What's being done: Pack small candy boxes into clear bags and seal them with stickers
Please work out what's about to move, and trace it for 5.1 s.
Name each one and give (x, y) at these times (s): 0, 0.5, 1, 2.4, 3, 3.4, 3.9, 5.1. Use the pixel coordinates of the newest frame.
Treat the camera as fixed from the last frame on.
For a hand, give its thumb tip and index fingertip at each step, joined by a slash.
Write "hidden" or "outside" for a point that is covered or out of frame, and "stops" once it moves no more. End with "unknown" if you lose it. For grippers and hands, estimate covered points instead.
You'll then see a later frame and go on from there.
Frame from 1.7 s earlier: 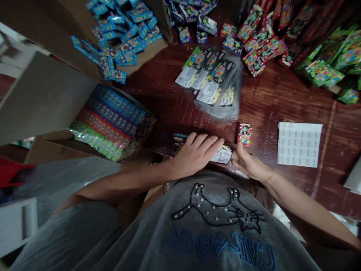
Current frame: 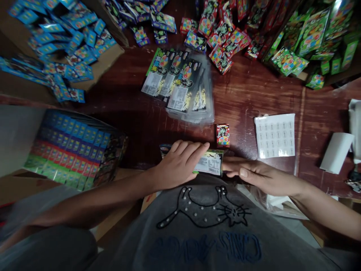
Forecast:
clear bag with printed card: (195, 160) (170, 145) (180, 144) (185, 148) (188, 145) (187, 153) (194, 155) (198, 156)
red candy box: (223, 135) (223, 135) (223, 135) (207, 141) (202, 133) (200, 137) hidden hidden
green candy box: hidden (245, 147) (236, 139) (217, 134) (222, 127) (220, 138) (211, 122) (201, 135)
left hand: (196, 167)/(207, 145) (181, 156)/(186, 133) (184, 156)/(187, 130) (188, 159)/(190, 131) (194, 157)/(187, 132) (188, 146)/(188, 144) (195, 146)/(193, 143) (197, 155)/(189, 134)
right hand: (238, 175)/(220, 180) (260, 152)/(241, 151) (234, 154)/(233, 125) (222, 159)/(218, 125) (218, 131)/(219, 127) (218, 145)/(223, 135) (211, 132)/(208, 113) (202, 137)/(196, 122)

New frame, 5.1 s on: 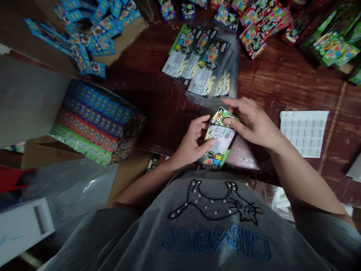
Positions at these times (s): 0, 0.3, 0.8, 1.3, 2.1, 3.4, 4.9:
clear bag with printed card: (217, 143) (216, 146) (211, 147) (210, 150) (209, 147) (207, 154) (24, 109)
left hand: (216, 142)/(208, 119) (216, 143)/(210, 118) (208, 140)/(207, 127) (209, 129)/(208, 128) (211, 126)/(209, 126) (211, 129)/(208, 129) (69, 114)/(60, 109)
right hand: (225, 122)/(220, 106) (225, 131)/(214, 117) (227, 136)/(231, 122) (221, 135)/(222, 125) (220, 136)/(219, 123) (212, 140)/(219, 138) (9, 79)/outside

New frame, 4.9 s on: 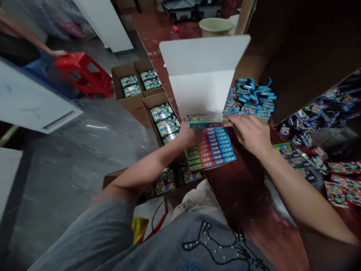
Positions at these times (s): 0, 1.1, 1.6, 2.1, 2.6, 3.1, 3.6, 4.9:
clear bag with printed card: (208, 121) (212, 110) (206, 120) (205, 121) (205, 118) hidden hidden hidden
candy display box with lid: (209, 145) (209, 145) (209, 145) (209, 145) (209, 145) (206, 143) (211, 154) (208, 142)
left hand: (208, 130)/(206, 124) (195, 116)/(201, 107) (195, 132)/(200, 120) (199, 123)/(200, 121) (200, 127)/(201, 120) unknown
right hand: (235, 125)/(228, 115) (224, 112)/(224, 95) (221, 119)/(213, 116) (220, 124)/(219, 121) (212, 121)/(216, 121) (201, 153)/(206, 135) (225, 151)/(218, 140) (228, 162)/(217, 157)

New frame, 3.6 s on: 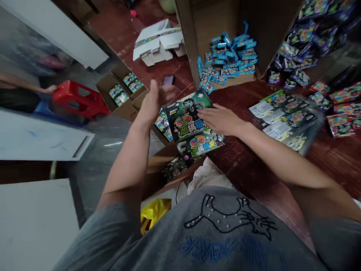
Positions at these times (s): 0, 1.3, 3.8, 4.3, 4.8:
candy display box with lid: (195, 126) (191, 117) hidden hidden (197, 116)
left hand: (154, 84)/(176, 87) (192, 140)/(194, 127) unknown
right hand: (204, 118)/(196, 111) (213, 129)/(200, 127) outside unknown

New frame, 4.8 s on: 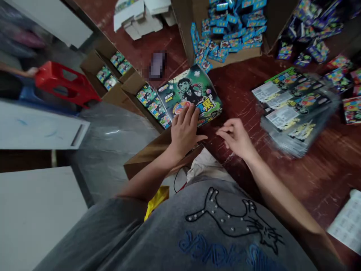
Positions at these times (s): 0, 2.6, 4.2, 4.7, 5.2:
clear bag with printed card: hidden hidden (263, 98) (313, 103) (309, 163)
right hand: (222, 135)/(229, 128) (169, 129)/(169, 127) (258, 123)/(251, 119) (307, 112)/(335, 89) (324, 174)/(331, 176)

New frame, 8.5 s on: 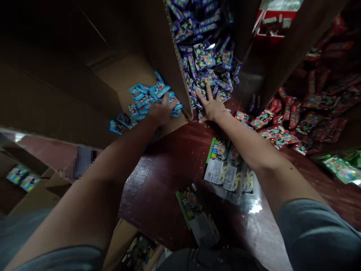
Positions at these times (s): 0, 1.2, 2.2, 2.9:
bunch of blue candy boxes: (165, 105) (285, 199) (285, 206) (285, 206)
bunch of purple candy boxes: hidden (316, 186) (340, 206) (340, 206)
blue candy box: hidden hidden (265, 238) (269, 256)
purple candy box: hidden hidden (289, 267) outside
left hand: (171, 115)/(177, 100) (269, 214)/(298, 219) (249, 241)/(281, 240) (231, 266)/(258, 240)

